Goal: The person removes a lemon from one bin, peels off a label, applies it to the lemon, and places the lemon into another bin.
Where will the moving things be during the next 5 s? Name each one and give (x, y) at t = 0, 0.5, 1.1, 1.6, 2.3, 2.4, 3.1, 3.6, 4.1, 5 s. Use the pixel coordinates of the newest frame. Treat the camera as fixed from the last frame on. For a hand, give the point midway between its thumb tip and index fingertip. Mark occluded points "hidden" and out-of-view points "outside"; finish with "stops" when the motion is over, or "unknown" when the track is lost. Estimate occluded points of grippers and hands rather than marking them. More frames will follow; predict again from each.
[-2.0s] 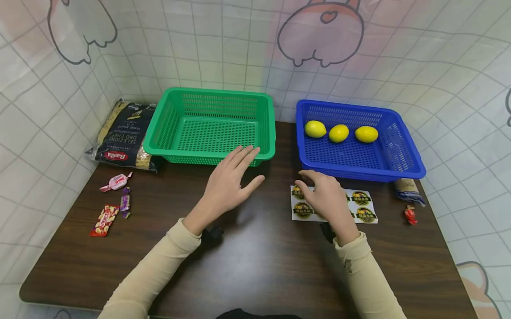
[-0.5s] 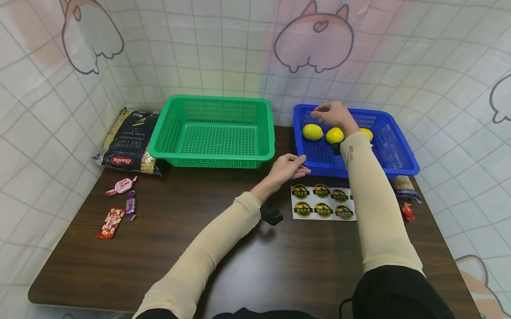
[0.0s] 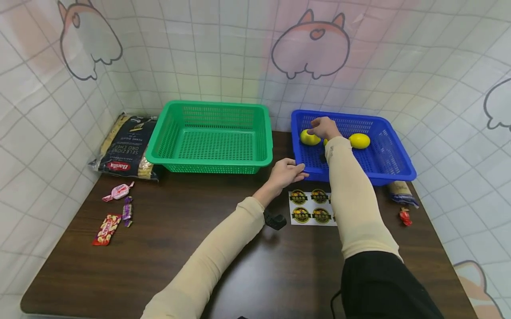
yellow lemon: (310, 137) (308, 139) (310, 138) (311, 124) (298, 151) (292, 164) (273, 196) stops
round black and gold sticker: (298, 197) (298, 197) (298, 197) (298, 197) (298, 197) (298, 197) (298, 197) (298, 197) (297, 197) (276, 201)
left hand: (299, 164) (299, 164) (299, 164) (298, 163) (287, 165) (283, 165) (273, 190) (270, 193) (270, 194) (272, 189)
right hand: (307, 129) (305, 136) (306, 136) (307, 122) (296, 148) (292, 158) (283, 185) (293, 191) (295, 193) (276, 191)

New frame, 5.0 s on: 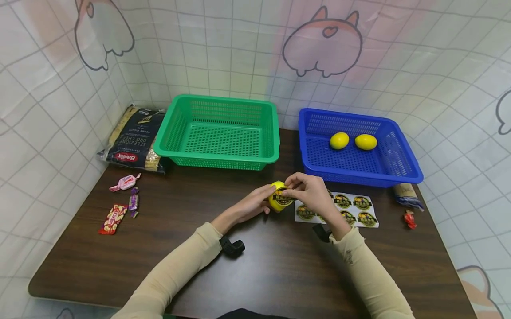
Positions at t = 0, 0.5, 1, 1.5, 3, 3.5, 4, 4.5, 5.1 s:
yellow lemon: (279, 196) (278, 195) (278, 193) (279, 195) (265, 181) (252, 142) (226, 90) (207, 111) (201, 131)
round black and gold sticker: (283, 198) (283, 197) (281, 196) (282, 199) (270, 183) (257, 145) (232, 90) (214, 114) hidden
left hand: (277, 187) (277, 186) (280, 188) (279, 190) (265, 175) (252, 137) (227, 88) (211, 106) (206, 127)
right hand: (283, 188) (283, 189) (282, 186) (281, 191) (286, 175) (278, 155) (274, 149) stops

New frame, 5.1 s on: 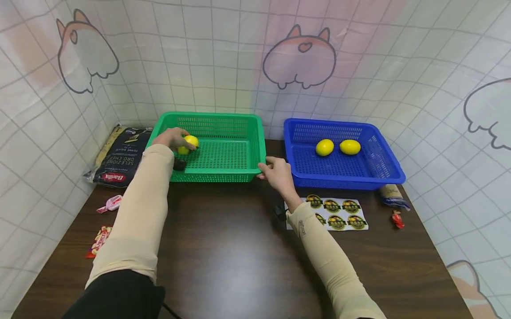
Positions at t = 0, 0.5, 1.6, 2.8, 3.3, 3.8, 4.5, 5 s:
yellow lemon: (188, 144) (189, 150) (179, 139) stops
left hand: (194, 141) (193, 146) (195, 121) (270, 205) (282, 191) (292, 174) stops
right hand: (261, 160) (261, 160) (264, 164) (275, 214) (296, 202) (309, 136) (318, 135) (319, 149)

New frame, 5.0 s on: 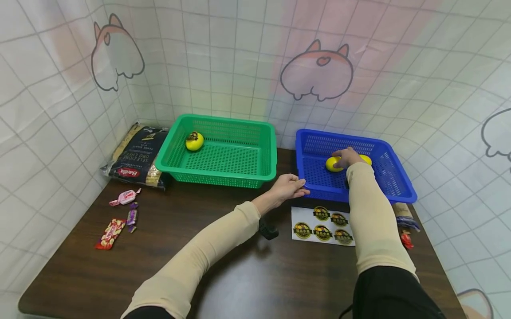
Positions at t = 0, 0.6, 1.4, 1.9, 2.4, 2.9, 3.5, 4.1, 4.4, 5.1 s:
yellow lemon: (335, 164) (332, 171) (319, 152) (300, 188) (288, 209) (275, 213) (277, 214) (280, 214) stops
round black and gold sticker: (303, 230) (303, 230) (303, 230) (303, 230) (303, 230) (303, 230) (302, 229) (296, 213) (286, 213) (286, 214)
left hand: (302, 182) (302, 182) (296, 180) (286, 184) (287, 200) (276, 203) (278, 204) (279, 204) (282, 203) (282, 209)
right hand: (330, 160) (324, 167) (312, 149) (294, 181) (289, 201) (296, 219) (298, 223) (294, 206) (286, 204) (285, 205)

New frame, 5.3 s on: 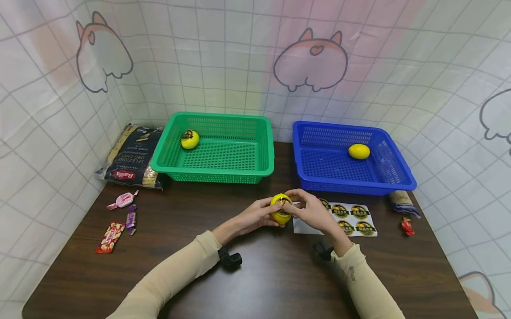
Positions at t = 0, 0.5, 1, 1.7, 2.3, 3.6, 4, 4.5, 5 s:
yellow lemon: (281, 209) (281, 211) (280, 213) (269, 203) (253, 170) (211, 133) (210, 144) (207, 152) (203, 148)
round black and gold sticker: (284, 208) (283, 210) (281, 211) (272, 202) (256, 168) (219, 133) (217, 145) (216, 152) (205, 143)
left hand: (282, 202) (281, 202) (279, 203) (268, 194) (253, 161) (213, 128) (215, 144) (212, 151) (211, 140)
right hand: (282, 198) (283, 201) (284, 201) (283, 192) (274, 169) (268, 161) stops

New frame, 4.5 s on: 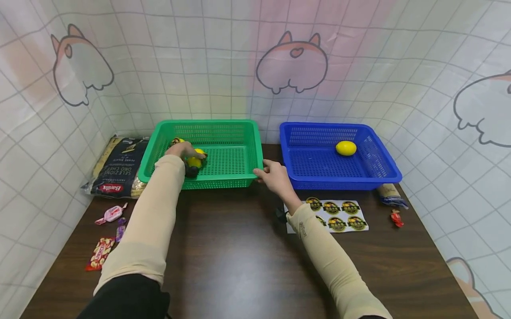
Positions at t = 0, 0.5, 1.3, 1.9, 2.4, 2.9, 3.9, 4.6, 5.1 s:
yellow lemon: (346, 148) (346, 148) (346, 148) (346, 148) (346, 148) hidden hidden (348, 160) (347, 165)
round black and gold sticker: (204, 158) (191, 149) stops
left hand: (200, 156) (199, 146) (228, 142) (255, 199) (270, 206) (286, 187) (291, 177) stops
right hand: (257, 164) (257, 164) (265, 189) (274, 211) (287, 200) (309, 153) unknown

